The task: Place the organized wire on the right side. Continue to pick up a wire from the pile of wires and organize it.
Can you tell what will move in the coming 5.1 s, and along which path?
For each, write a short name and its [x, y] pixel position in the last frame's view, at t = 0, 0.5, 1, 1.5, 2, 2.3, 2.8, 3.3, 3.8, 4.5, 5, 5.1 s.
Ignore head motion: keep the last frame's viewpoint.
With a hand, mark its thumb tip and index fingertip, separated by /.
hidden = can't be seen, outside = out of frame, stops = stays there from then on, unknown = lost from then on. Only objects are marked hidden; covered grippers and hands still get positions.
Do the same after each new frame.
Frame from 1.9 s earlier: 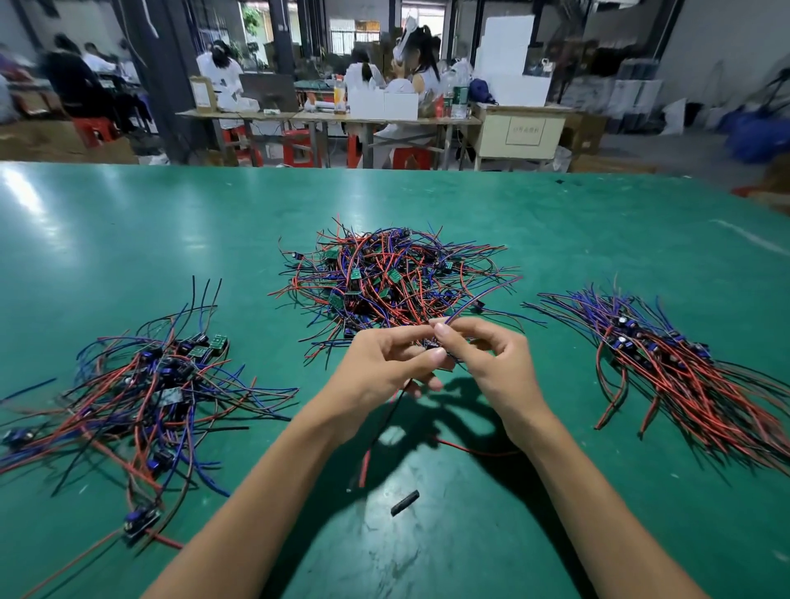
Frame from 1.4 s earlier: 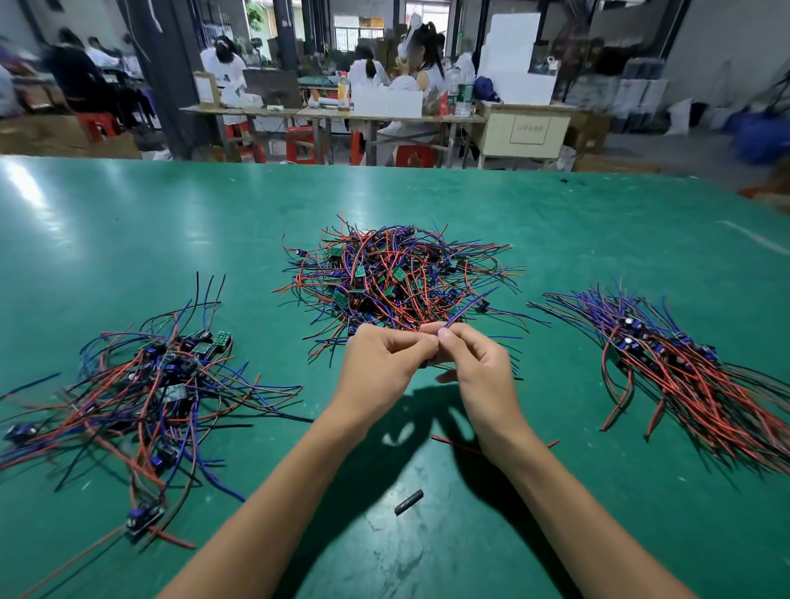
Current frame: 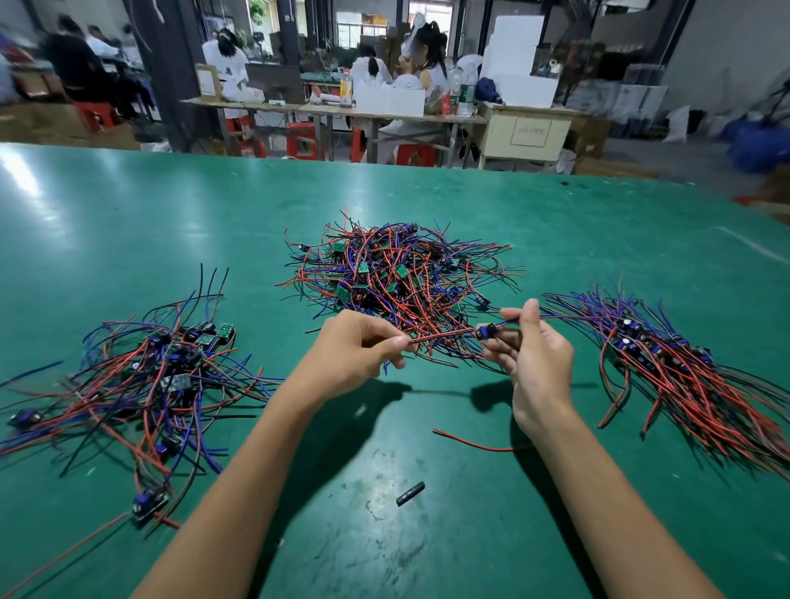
small circuit board with red, black and blue wires: [485, 331] [482, 320] [493, 335] [634, 251] hidden hidden hidden hidden hidden hidden hidden hidden
small circuit board with red, black and blue wires: hidden hidden hidden hidden [484, 305] [503, 314] [452, 320] [433, 319] [434, 338] [445, 323] [476, 319] [486, 315]
green circuit board with red and blue wires: hidden hidden hidden hidden hidden hidden hidden [414, 283] [432, 316] [434, 329] [429, 317] [420, 314]
left hand: [404, 337]/[410, 350] [396, 322]/[399, 353] [412, 341]/[409, 352] [421, 334]/[424, 361] [412, 330]/[416, 356] [423, 324]/[435, 346] [421, 313]/[438, 314] [380, 292]/[382, 273] [413, 324]/[426, 332] [437, 336]/[429, 334] [429, 326]/[423, 326] [418, 324]/[417, 325]
right hand: [533, 301]/[503, 316] [532, 290]/[505, 308] [539, 300]/[512, 296] [630, 240]/[626, 253] [497, 313]/[501, 307] [501, 301]/[500, 307] [424, 341]/[413, 328] [447, 348]/[444, 339] [437, 346]/[443, 325] [453, 317]/[439, 339] [478, 311]/[456, 321] [490, 312]/[466, 318]

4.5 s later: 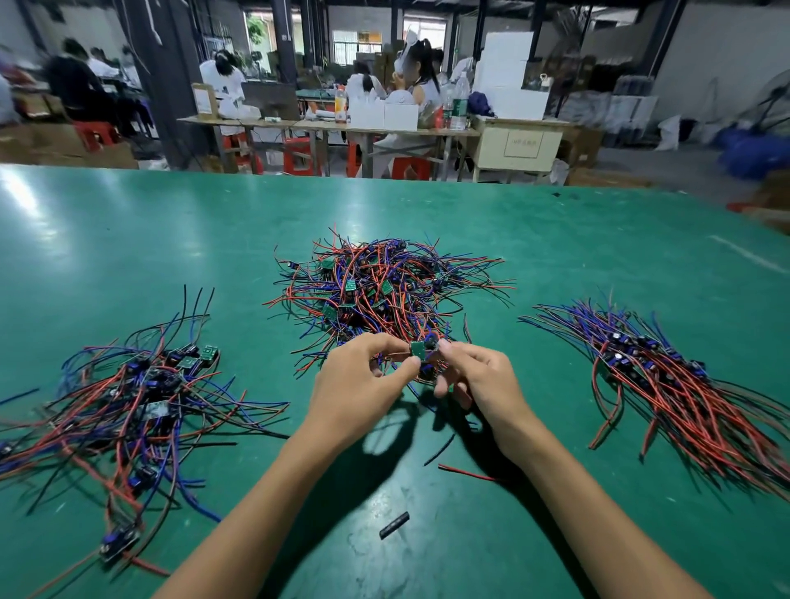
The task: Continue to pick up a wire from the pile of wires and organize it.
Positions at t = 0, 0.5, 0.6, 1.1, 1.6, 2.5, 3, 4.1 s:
small circuit board with red, black and blue wires: [431, 342] [463, 337] [473, 333] [490, 316] [504, 301] [471, 326] [424, 366] [427, 365]
green circuit board with red and blue wires: [417, 351] [412, 338] [403, 335] [385, 337] [382, 350] [376, 378] hidden hidden
left hand: [421, 357]/[414, 355] [413, 347]/[407, 347] [402, 345]/[401, 345] [393, 335]/[386, 346] [378, 338]/[370, 298] [301, 273]/[385, 331] [417, 388]/[420, 338] [421, 355]/[429, 363]
right hand: [439, 337]/[425, 360] [465, 329]/[443, 339] [477, 330]/[453, 336] [491, 315]/[474, 311] [505, 303]/[496, 297] [470, 331]/[469, 317] [428, 361]/[423, 349] [432, 339]/[405, 337]

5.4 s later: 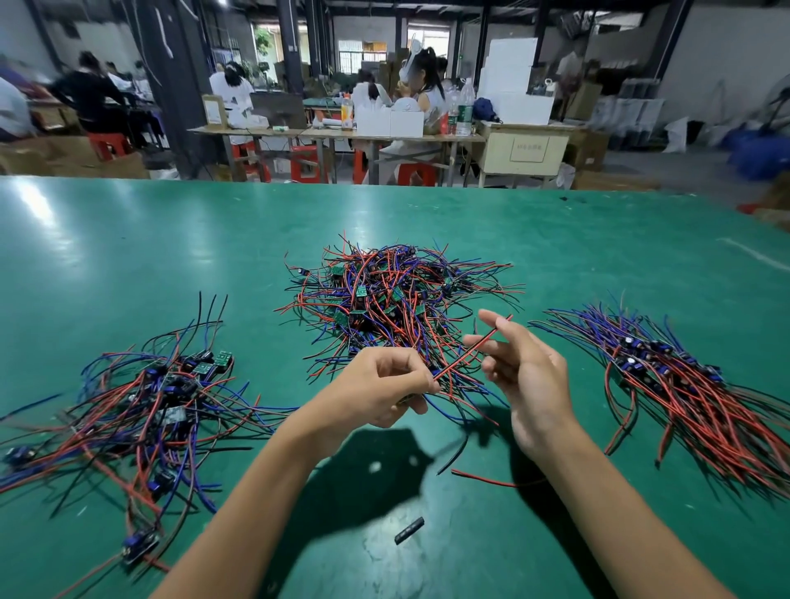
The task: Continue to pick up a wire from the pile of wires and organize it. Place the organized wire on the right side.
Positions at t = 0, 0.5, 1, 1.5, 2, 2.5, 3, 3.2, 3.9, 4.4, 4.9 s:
small circuit board with red, black and blue wires: [413, 393] [446, 373] [399, 328] [442, 340] [424, 386] [422, 386] [415, 411] [417, 423] [451, 356] [472, 332] [540, 331]
left hand: [432, 384]/[431, 391] [449, 375]/[455, 381] [391, 310]/[404, 318] [445, 348]/[433, 339] [438, 370]/[451, 372] [434, 370]/[443, 385] [435, 397]/[441, 414] [439, 411]/[443, 433] [415, 358]/[423, 371] [393, 329]/[392, 358] [411, 341]/[411, 359]
right hand: [496, 321]/[479, 315] [450, 338]/[433, 337] [416, 357]/[420, 339] [455, 329]/[436, 338] [432, 367]/[430, 378] [439, 352]/[414, 354] [484, 344]/[458, 342] [509, 345]/[483, 341] [497, 320]/[480, 321] [522, 311]/[516, 322] [587, 262]/[565, 261]

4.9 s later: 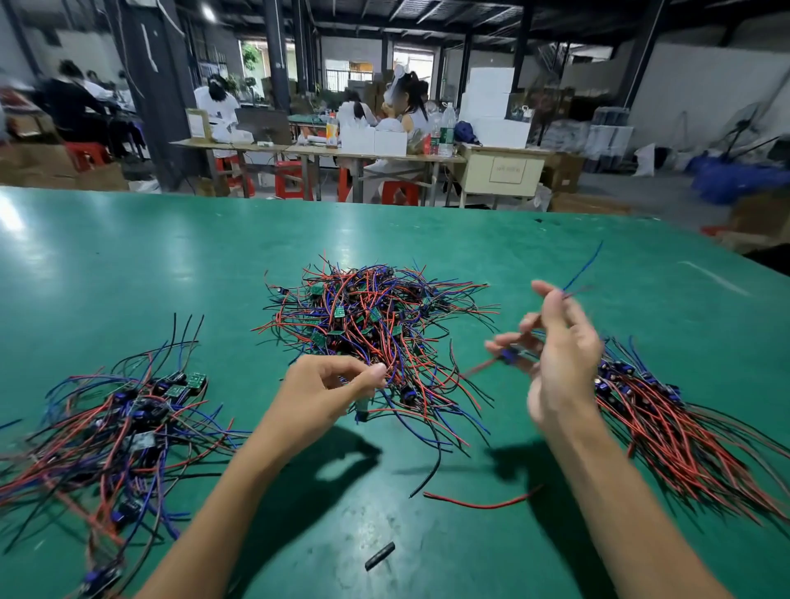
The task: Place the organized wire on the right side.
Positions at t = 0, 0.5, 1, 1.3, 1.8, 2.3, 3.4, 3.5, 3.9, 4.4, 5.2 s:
small circuit board with red, black and blue wires: [507, 354] [616, 372] hidden hidden hidden hidden hidden hidden hidden hidden hidden
green circuit board with red and blue wires: [362, 408] [361, 401] [366, 375] [396, 383] [351, 332] hidden hidden hidden hidden hidden hidden
loose red wire: [486, 506] [486, 506] [486, 506] [486, 506] [486, 506] [486, 506] [486, 506] [486, 506] [486, 506] [476, 528] [420, 442]
loose blue wire: hidden hidden hidden [399, 463] [400, 476] [400, 481] [400, 481] [393, 437] [406, 439] [410, 434] [411, 458]
left hand: [384, 365]/[384, 382] [370, 383]/[367, 373] [382, 381]/[371, 347] [405, 395]/[394, 351] [342, 330]/[357, 323] [182, 317]/[183, 304] [409, 429]/[398, 412] [413, 457]/[403, 416] [388, 444]/[401, 410] [397, 436]/[401, 415] [413, 480]/[417, 410]
right hand: [550, 290]/[530, 288] [584, 349]/[598, 354] [387, 397]/[380, 392] [419, 363]/[402, 370] [419, 382]/[416, 363] [380, 561]/[361, 520] [448, 427]/[422, 404] [448, 457]/[415, 426] [431, 464]/[426, 443] [476, 541]/[454, 499] [409, 463]/[422, 449]

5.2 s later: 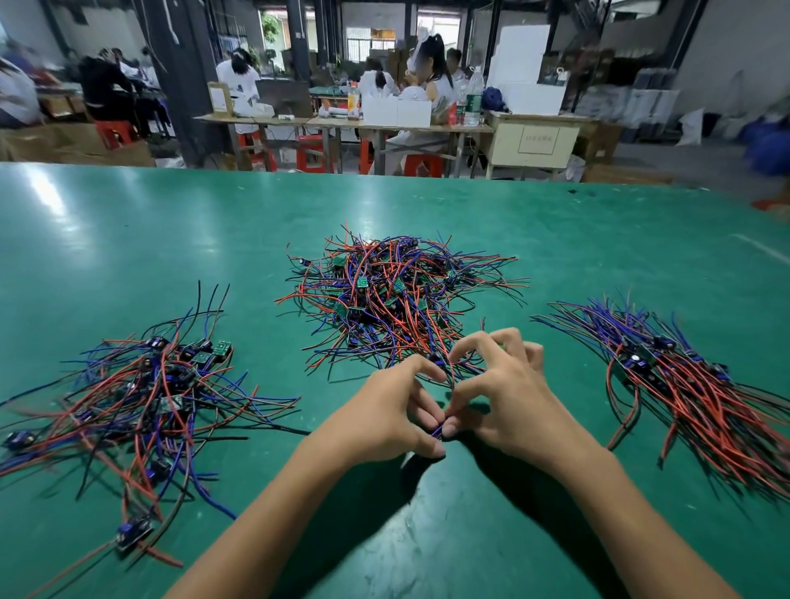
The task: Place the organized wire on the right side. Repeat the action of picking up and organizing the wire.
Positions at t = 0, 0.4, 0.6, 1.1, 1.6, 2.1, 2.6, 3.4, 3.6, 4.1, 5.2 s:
loose red wire: [447, 414] [389, 363] [357, 334] [267, 255] [304, 297] [360, 334] [341, 321] hidden hidden hidden hidden
loose blue wire: [437, 430] [428, 413] [435, 390] [282, 306] [301, 284] [361, 316] [319, 359] [292, 401] [286, 412] stops
small circuit board with trailing wires: hidden hidden hidden hidden hidden [370, 375] [444, 339] [338, 294] [198, 288] [60, 308] hidden
small circuit board with trailing wires: hidden hidden hidden hidden hidden hidden hidden hidden hidden [462, 383] [433, 390]
left hand: [439, 452]/[443, 382] [426, 409]/[438, 374] [421, 402]/[442, 356] [267, 275]/[265, 253] [301, 297]/[319, 260] [357, 336]/[383, 305] [340, 323]/[358, 289] [334, 273]/[368, 273] [206, 278]/[209, 258] [297, 319]/[317, 272] [432, 353]/[436, 385]
right hand: [435, 435]/[448, 421] [442, 421]/[449, 411] [446, 401]/[453, 389] [435, 378]/[427, 362] [417, 377]/[414, 361] [374, 369]/[365, 360] [455, 322]/[436, 317] [459, 324]/[448, 308] [451, 347]/[450, 337] [434, 384]/[435, 385] [433, 408]/[434, 355]

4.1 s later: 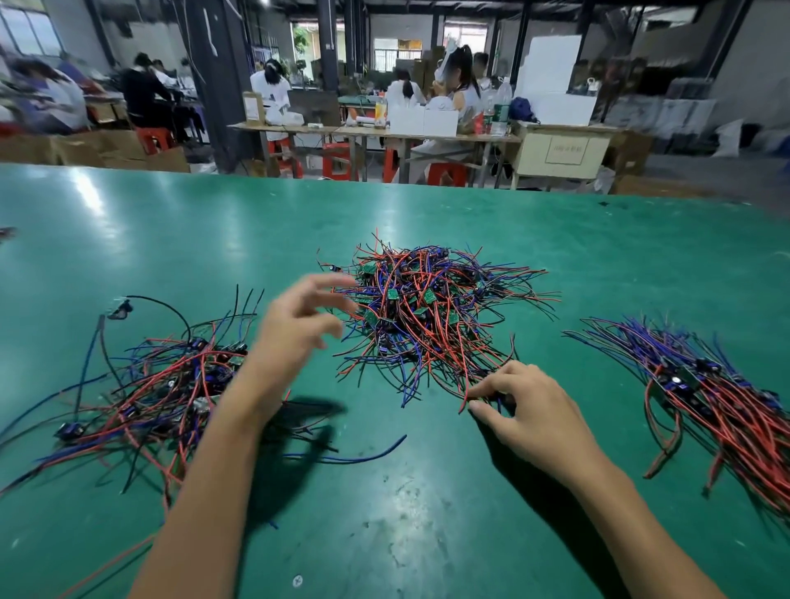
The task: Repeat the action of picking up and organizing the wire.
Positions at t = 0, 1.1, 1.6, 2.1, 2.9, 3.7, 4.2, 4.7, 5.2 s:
small circuit board with trailing wires: [494, 398] [466, 403] [425, 333] hidden hidden hidden hidden hidden hidden
small circuit board with red, black and blue wires: hidden hidden hidden hidden [470, 380] [486, 375] [480, 393] [471, 404] [473, 415]
left hand: [333, 326]/[356, 281] [467, 366]/[469, 398] [412, 312]/[437, 320] [271, 270]/[267, 251] [453, 404]/[452, 397] [458, 356]/[472, 391] [477, 395]/[482, 396] [474, 382]/[483, 388] [477, 397]/[484, 413]
right hand: [466, 397]/[466, 398] [467, 421]/[467, 367] [465, 371]/[462, 362] [461, 388]/[470, 358] [483, 361]/[472, 385] [496, 362]/[485, 350] [486, 360]/[466, 362] [476, 366]/[455, 369] [487, 364]/[463, 366]

